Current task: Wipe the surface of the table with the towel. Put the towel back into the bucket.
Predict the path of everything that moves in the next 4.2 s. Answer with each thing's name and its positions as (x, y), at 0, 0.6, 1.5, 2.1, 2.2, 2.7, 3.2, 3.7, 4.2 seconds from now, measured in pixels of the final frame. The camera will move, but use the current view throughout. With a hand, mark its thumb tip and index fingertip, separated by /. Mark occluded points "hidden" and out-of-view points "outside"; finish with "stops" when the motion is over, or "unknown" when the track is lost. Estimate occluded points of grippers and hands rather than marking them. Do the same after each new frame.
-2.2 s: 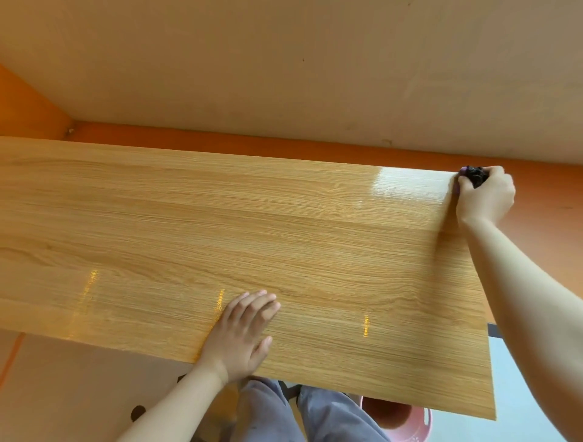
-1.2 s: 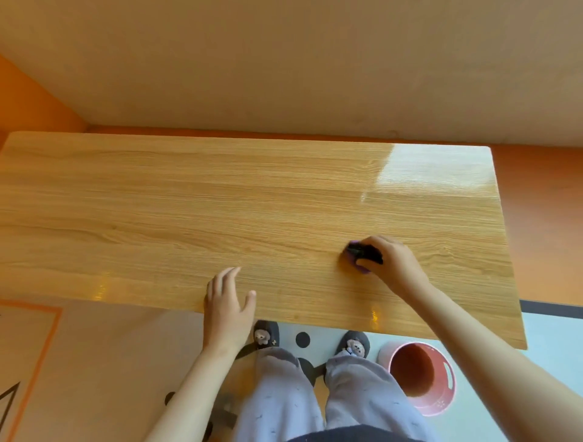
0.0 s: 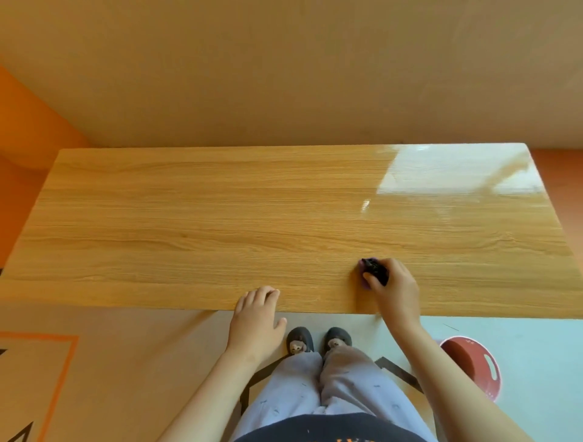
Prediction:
purple and black towel: (373, 271) (263, 237) (187, 231) (326, 223) (346, 227) (443, 269) (492, 289) (537, 269) (557, 276)
left hand: (285, 308)/(280, 279) (190, 292)/(179, 276) (154, 308)/(147, 284) (196, 285)/(192, 267) (228, 274)/(226, 258) (391, 272)/(390, 248) (469, 280)/(493, 268) (516, 256)/(514, 251) (550, 264)/(517, 257)
right hand: (367, 274)/(374, 265) (264, 241)/(263, 229) (188, 233)/(190, 219) (323, 224)/(328, 213) (342, 229)/(346, 217) (438, 274)/(444, 262) (499, 287)/(484, 265) (561, 267)/(536, 248) outside/(574, 257)

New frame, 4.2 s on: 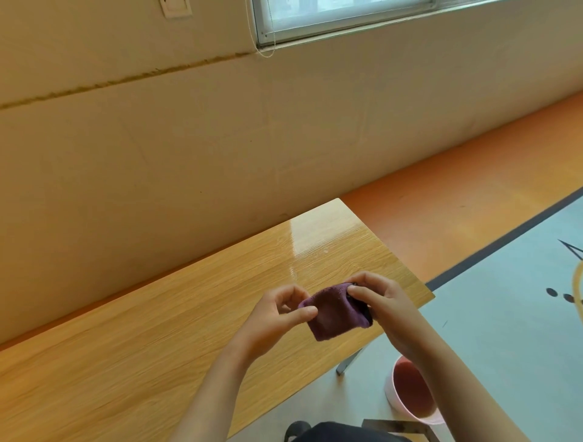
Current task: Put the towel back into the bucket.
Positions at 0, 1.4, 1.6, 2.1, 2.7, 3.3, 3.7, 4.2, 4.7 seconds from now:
purple and black towel: (336, 312) (319, 331) (316, 332) (340, 316) (352, 314) (452, 346) (493, 368) (429, 383) (396, 378)
left hand: (320, 311)/(315, 309) (323, 311)/(317, 307) (317, 311)/(306, 309) (313, 292)/(331, 292) (355, 275)/(359, 282) (432, 320)/(440, 326) (463, 348)/(472, 349) (413, 384)/(419, 372) (383, 383)/(385, 375)
right hand: (345, 288)/(340, 293) (334, 315)/(328, 314) (338, 313)/(335, 318) (346, 296)/(343, 299) (388, 316)/(371, 316) (484, 353)/(476, 355) (519, 372)/(510, 358) (438, 393)/(437, 373) (409, 385)/(410, 370)

